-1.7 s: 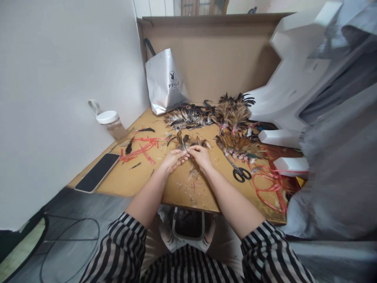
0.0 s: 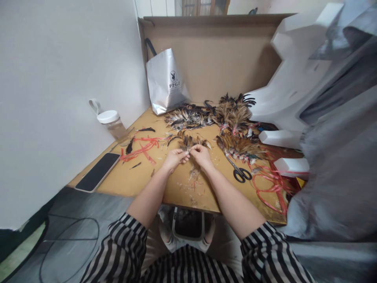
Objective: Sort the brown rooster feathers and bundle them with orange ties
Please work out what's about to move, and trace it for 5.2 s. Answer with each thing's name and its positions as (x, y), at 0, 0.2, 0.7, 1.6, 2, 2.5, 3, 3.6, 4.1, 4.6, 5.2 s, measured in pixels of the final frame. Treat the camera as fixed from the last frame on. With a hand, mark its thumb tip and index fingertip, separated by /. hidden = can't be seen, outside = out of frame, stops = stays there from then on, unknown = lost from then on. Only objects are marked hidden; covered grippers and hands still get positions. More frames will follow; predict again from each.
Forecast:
bunch of brown rooster feathers: (186, 144) (186, 143) (187, 143) (181, 139) (179, 138) (176, 138) (180, 140) (181, 140) (185, 142) stops
left hand: (190, 153)/(189, 155) (190, 153)/(189, 155) (190, 153)/(190, 155) (185, 148)/(185, 152) (184, 147)/(184, 150) (180, 147)/(181, 145) (184, 149)/(185, 149) (184, 150)/(185, 150) (183, 154)/(184, 155) (183, 150)/(185, 153) (186, 151)/(187, 155)
right hand: (190, 150)/(190, 151) (188, 149)/(191, 151) (189, 148)/(193, 152) (197, 153)/(199, 156) (194, 156)/(196, 158) (196, 146)/(196, 147) (189, 153)/(189, 153) (190, 149)/(190, 151) (195, 145)/(198, 148) (190, 147)/(191, 150) (187, 149)/(186, 151)

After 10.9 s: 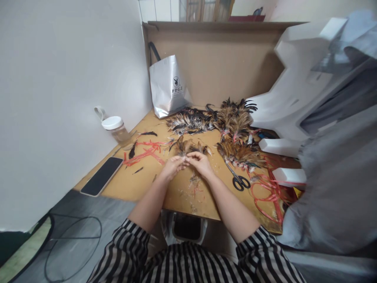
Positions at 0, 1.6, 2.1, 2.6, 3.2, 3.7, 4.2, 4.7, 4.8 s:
bunch of brown rooster feathers: (183, 149) (166, 144) (163, 145) (167, 144) (182, 147) stops
orange tie: hidden (157, 153) (158, 152) (160, 151) (186, 164) stops
left hand: (185, 159)/(187, 160) (171, 152)/(172, 153) (167, 157)/(168, 163) (172, 153)/(173, 157) (186, 157)/(187, 159) stops
right hand: (187, 159)/(187, 157) (180, 162)/(179, 162) unknown

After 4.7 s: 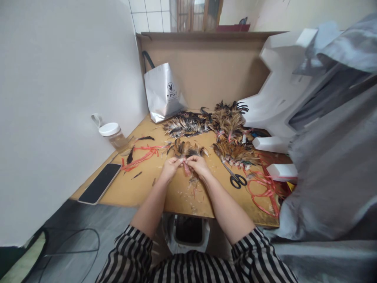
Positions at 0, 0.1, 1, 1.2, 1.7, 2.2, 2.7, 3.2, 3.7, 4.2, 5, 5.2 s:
bunch of brown rooster feathers: (180, 150) (179, 150) (178, 143) (177, 142) (186, 151) (186, 152) (185, 153) (185, 154) (187, 155) (189, 155) stops
orange tie: (186, 166) (186, 166) (199, 149) (196, 155) (190, 160) (188, 161) (186, 162) (186, 163) (187, 163) hidden hidden hidden
right hand: (185, 162)/(187, 162) (186, 161)/(188, 162) (199, 152)/(201, 153) (195, 157)/(197, 157) (191, 160)/(192, 161) (190, 160)/(191, 161) (190, 159)/(190, 160) (190, 161)/(189, 161) (191, 159)/(190, 161) (184, 167)/(184, 170) (190, 161)/(189, 163) (191, 162)/(190, 164)

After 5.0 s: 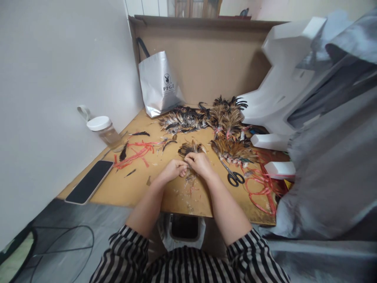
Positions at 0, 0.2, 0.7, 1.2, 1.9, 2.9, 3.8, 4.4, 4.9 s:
orange tie: hidden hidden (181, 159) (181, 159) (181, 159) (184, 163) (185, 159) (184, 162) (182, 167)
left hand: (188, 167)/(188, 172) (189, 167)/(188, 172) (180, 154)/(180, 157) (185, 166)/(184, 172) (181, 157)/(181, 160) (184, 166)/(183, 168) (182, 159)/(184, 160) (183, 158)/(182, 161) (183, 164)/(182, 168)

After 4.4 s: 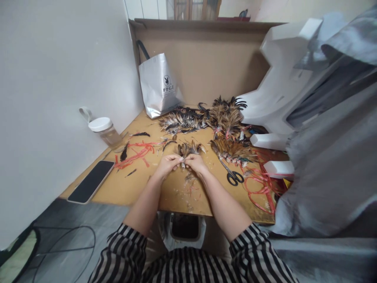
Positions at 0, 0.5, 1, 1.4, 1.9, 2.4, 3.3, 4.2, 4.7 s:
left hand: (182, 158)/(182, 161) (183, 164)/(182, 168) (184, 169)/(183, 167) (184, 167)/(182, 168) (184, 167)/(182, 167) (184, 169)/(182, 167) (179, 166)/(182, 166) (179, 167)/(180, 167) (175, 169)/(178, 170)

